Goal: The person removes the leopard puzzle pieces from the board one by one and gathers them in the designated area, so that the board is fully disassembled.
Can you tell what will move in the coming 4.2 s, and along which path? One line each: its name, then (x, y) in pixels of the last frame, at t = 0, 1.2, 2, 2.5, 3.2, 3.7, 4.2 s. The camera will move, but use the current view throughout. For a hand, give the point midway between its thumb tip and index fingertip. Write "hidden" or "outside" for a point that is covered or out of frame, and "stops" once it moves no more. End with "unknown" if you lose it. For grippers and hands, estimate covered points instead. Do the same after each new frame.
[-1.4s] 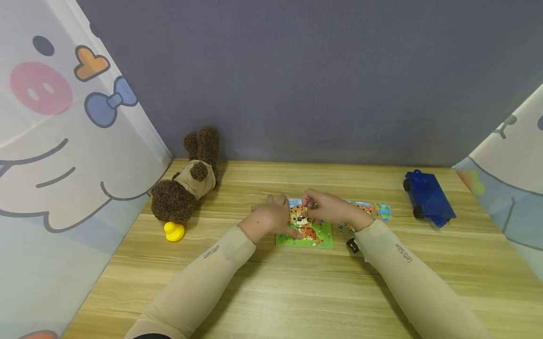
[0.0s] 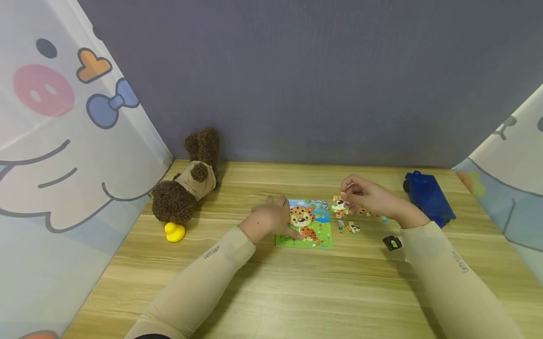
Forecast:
leopard face puzzle piece: (340, 204) (369, 228) stops
left hand: (295, 221) (295, 222) (295, 222) (305, 217) (308, 219) (308, 220) unknown
right hand: (345, 195) (372, 222) (353, 204) (328, 203) (312, 217) (313, 222) (313, 223)

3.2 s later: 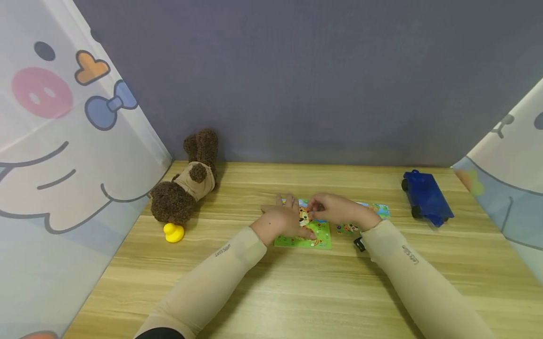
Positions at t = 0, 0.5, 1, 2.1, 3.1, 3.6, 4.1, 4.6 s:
blue and green edge puzzle piece: (321, 222) (321, 222) (318, 220) (318, 219) (335, 210) (378, 217) (392, 231) (388, 230)
right hand: (310, 217) (311, 222) (311, 223) (313, 219) (335, 203) (378, 210) (391, 225) (389, 225)

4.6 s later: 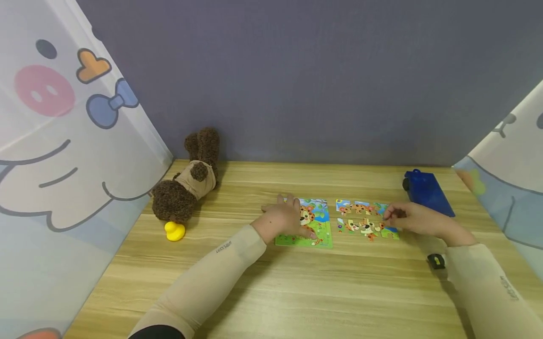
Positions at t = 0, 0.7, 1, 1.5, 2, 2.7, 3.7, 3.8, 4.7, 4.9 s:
green grass corner puzzle piece: (285, 241) (285, 241) (285, 241) (285, 241) (285, 241) (285, 241) (286, 237) (286, 237) (315, 216) (331, 219)
left hand: (308, 220) (301, 203) (286, 210) (284, 220) (285, 222) unknown
right hand: (390, 224) (352, 203) (317, 204) (289, 220) (288, 233) (289, 236) (287, 231) (287, 230) (311, 213) (326, 214)

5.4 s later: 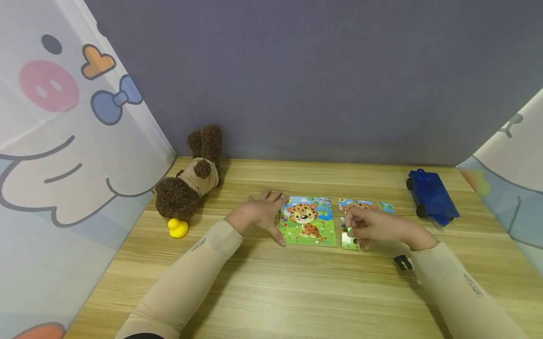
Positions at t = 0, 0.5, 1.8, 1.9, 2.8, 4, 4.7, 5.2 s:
leopard body puzzle piece: (310, 234) (310, 234) (310, 234) (310, 234) (310, 234) (309, 234) (309, 233) (317, 224)
right hand: (352, 236) (354, 239) (313, 217) (310, 220) (304, 236) (305, 234) (305, 233) (316, 222)

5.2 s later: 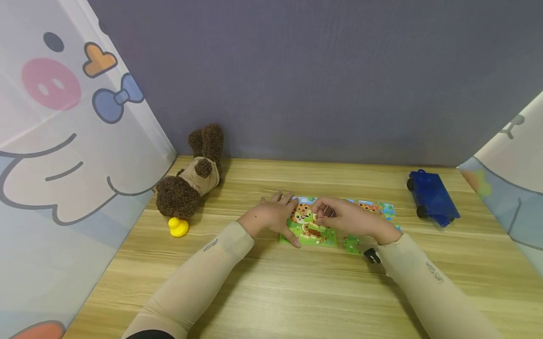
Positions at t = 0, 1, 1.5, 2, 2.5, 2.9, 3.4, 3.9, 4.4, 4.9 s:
leopard body puzzle piece: (318, 224) (371, 242) (376, 248) stops
right hand: (317, 222) (374, 241) (378, 248) (377, 239) (345, 226) (323, 219) (321, 229) (322, 236) stops

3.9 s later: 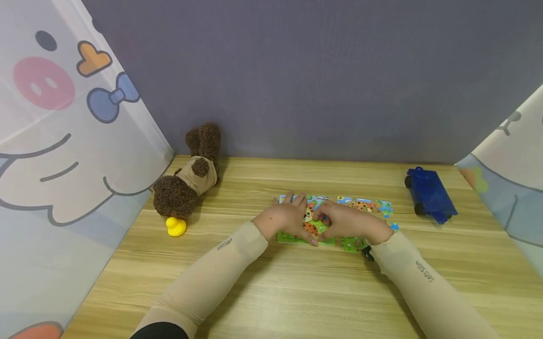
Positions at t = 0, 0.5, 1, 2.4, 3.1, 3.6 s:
green corner puzzle piece with orange spot: (325, 236) (324, 230) (324, 229) (372, 226) (400, 248) (399, 248)
right hand: (319, 235) (319, 237) (320, 236) (372, 224) (403, 247) (397, 245)

